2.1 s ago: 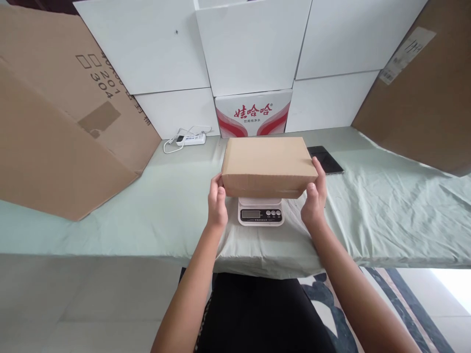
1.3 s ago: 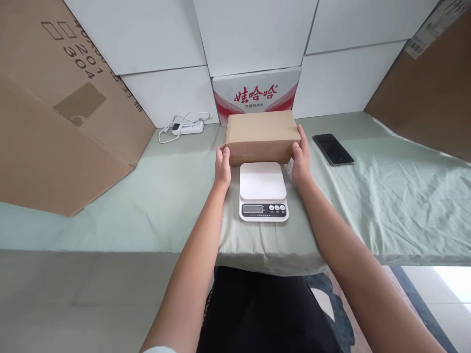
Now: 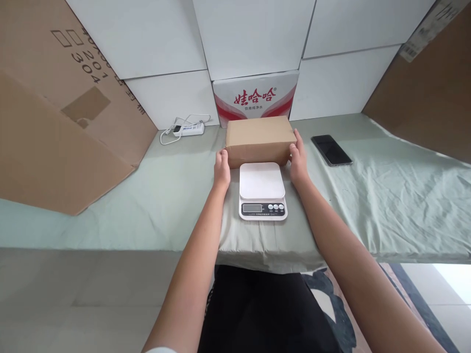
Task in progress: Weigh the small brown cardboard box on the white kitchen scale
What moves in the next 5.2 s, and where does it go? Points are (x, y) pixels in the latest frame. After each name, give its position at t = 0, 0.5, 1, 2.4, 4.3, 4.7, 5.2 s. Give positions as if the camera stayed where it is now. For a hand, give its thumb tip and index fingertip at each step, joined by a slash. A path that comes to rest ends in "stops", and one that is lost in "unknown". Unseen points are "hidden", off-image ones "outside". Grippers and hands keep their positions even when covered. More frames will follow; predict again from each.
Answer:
small brown cardboard box: (261, 141) (260, 137) (269, 149) (267, 131) hidden (268, 133) (269, 155)
left hand: (222, 146)/(228, 150) (225, 145)/(229, 145) (223, 174)/(228, 163) (230, 141)/(233, 140) unknown

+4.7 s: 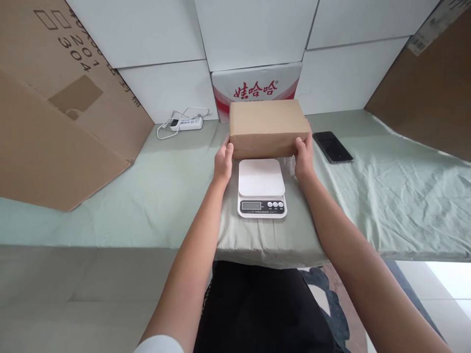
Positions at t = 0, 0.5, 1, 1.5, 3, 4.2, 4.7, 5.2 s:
small brown cardboard box: (269, 129) (270, 151) (269, 157) (269, 131) (261, 136) (269, 155) (271, 144) (261, 128)
left hand: (231, 140)/(237, 137) (220, 175)/(230, 162) (220, 176)/(228, 166) (217, 150)/(226, 149) (227, 140)/(235, 141) (223, 173)/(234, 164) (218, 160)/(230, 147) (211, 135)/(230, 132)
right hand: (297, 140)/(299, 120) (306, 174)/(314, 144) (310, 175)/(316, 147) (312, 147)/(318, 118) (288, 141)/(287, 129) (312, 167)/(309, 143) (328, 154)/(317, 130) (290, 136)/(290, 116)

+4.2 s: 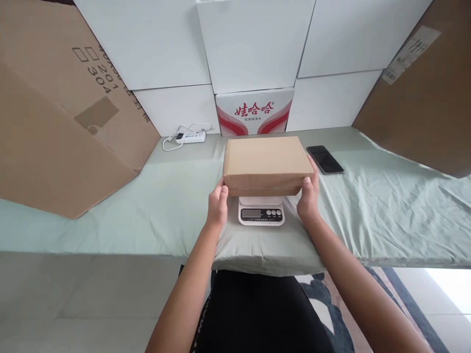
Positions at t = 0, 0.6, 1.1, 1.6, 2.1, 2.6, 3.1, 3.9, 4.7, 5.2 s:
small brown cardboard box: (267, 167) (269, 157) (260, 142) (260, 148) (259, 148) (260, 148) (264, 151) (269, 169) (266, 142) (264, 146)
left hand: (225, 183)/(235, 175) (222, 171)/(232, 159) (215, 148)/(232, 146) (222, 151)/(234, 152) (220, 151)/(230, 150) (225, 152)/(235, 153) (222, 173)/(234, 164) (221, 189)/(232, 176) (216, 157)/(228, 153) (232, 154)/(235, 153)
right hand: (306, 178)/(302, 157) (318, 167)/(308, 146) (286, 150)/(285, 132) (286, 153)/(286, 137) (288, 152)/(289, 139) (284, 153)/(281, 141) (293, 169)/(298, 142) (302, 188)/(309, 162) (304, 156)/(308, 130) (289, 153)/(292, 134)

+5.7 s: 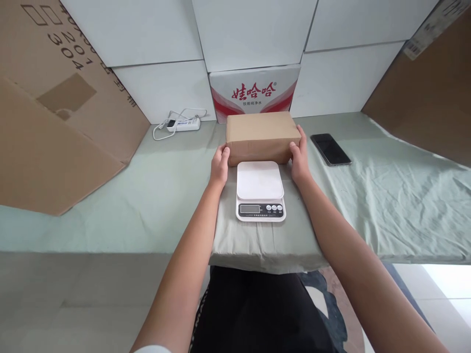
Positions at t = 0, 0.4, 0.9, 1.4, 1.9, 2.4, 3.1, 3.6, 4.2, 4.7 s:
small brown cardboard box: (263, 137) (263, 138) (262, 138) (268, 131) (268, 158) (272, 147) (261, 135) (261, 135) (262, 135) (270, 145)
left hand: (227, 144)/(231, 144) (227, 143)/(231, 145) (226, 143)/(232, 144) (217, 155)/(231, 144) (219, 181)/(232, 168) (217, 171)/(230, 154) (222, 141)/(229, 137) (216, 141)/(221, 138) (225, 142)/(235, 143) (220, 171)/(228, 157)
right hand: (289, 143)/(295, 125) (287, 143)/(294, 125) (290, 143)/(298, 124) (300, 156)/(312, 123) (302, 178)/(312, 148) (317, 165)/(323, 132) (291, 139)/(292, 120) (298, 139)/(302, 120) (289, 145)/(293, 121) (305, 172)/(318, 136)

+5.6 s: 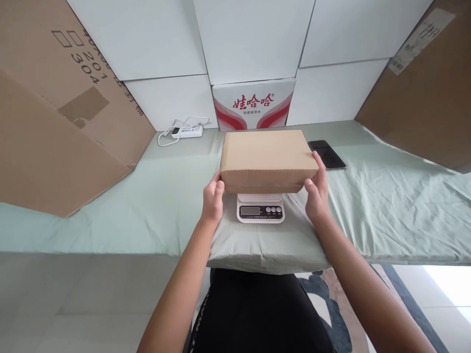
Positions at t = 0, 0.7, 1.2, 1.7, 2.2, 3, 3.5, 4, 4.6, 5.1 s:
small brown cardboard box: (267, 162) (263, 141) (261, 145) (262, 143) (261, 144) (261, 144) (264, 135) (268, 162) (269, 162) (273, 136)
left hand: (221, 179)/(231, 169) (226, 148)/(232, 147) (227, 150)/(232, 152) (216, 149)/(223, 148) (224, 150)/(232, 150) (227, 151)/(233, 154) (226, 153)/(231, 147) (223, 183)/(229, 172) (226, 182)/(232, 172) (221, 158)/(229, 152)
right hand: (303, 181)/(311, 152) (290, 146)/(291, 127) (287, 150)/(291, 131) unknown

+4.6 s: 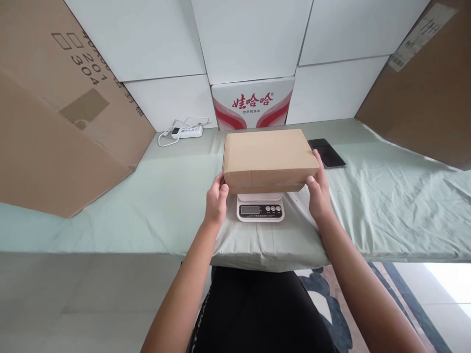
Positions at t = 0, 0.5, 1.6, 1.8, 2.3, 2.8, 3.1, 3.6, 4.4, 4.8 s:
small brown cardboard box: (269, 161) (272, 135) (261, 143) (262, 143) (262, 142) (262, 143) (262, 143) (269, 149) (268, 162) (263, 126)
left hand: (226, 181)/(231, 171) (220, 157)/(229, 151) (227, 147)/(233, 152) (228, 148)/(234, 153) (227, 149)/(234, 153) (225, 149)/(234, 149) (228, 148)/(235, 151) (224, 169)/(229, 160) (222, 179)/(231, 173) (214, 140)/(228, 139)
right hand: (305, 178)/(310, 150) (313, 155)/(320, 122) (288, 147)/(290, 130) (288, 147)/(289, 131) (288, 147)/(289, 131) (287, 146)/(290, 132) (286, 147)/(287, 132) (303, 167)/(309, 135) (306, 180)/(312, 150) (299, 134)/(302, 107)

